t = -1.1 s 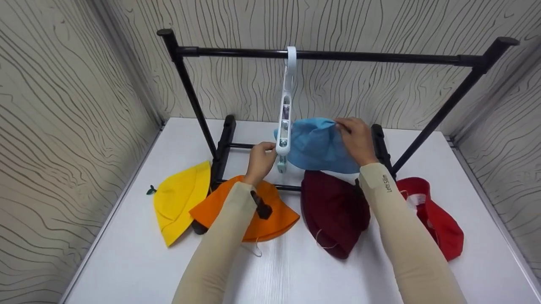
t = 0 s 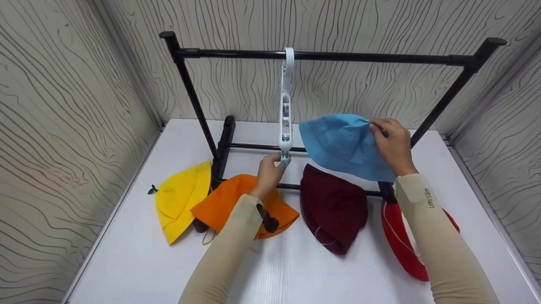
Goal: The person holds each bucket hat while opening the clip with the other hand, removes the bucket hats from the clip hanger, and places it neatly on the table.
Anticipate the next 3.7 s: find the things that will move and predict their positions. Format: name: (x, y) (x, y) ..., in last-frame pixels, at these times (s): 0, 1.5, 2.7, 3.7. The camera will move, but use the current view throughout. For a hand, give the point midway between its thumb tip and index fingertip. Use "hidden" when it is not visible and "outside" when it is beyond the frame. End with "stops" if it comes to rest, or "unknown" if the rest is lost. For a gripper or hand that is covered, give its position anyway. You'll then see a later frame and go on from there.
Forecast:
light blue bucket hat: (347, 146) (410, 156) (447, 168) hidden
left hand: (296, 166) (297, 174) (291, 179) unknown
right hand: (376, 130) (459, 142) (502, 171) unknown

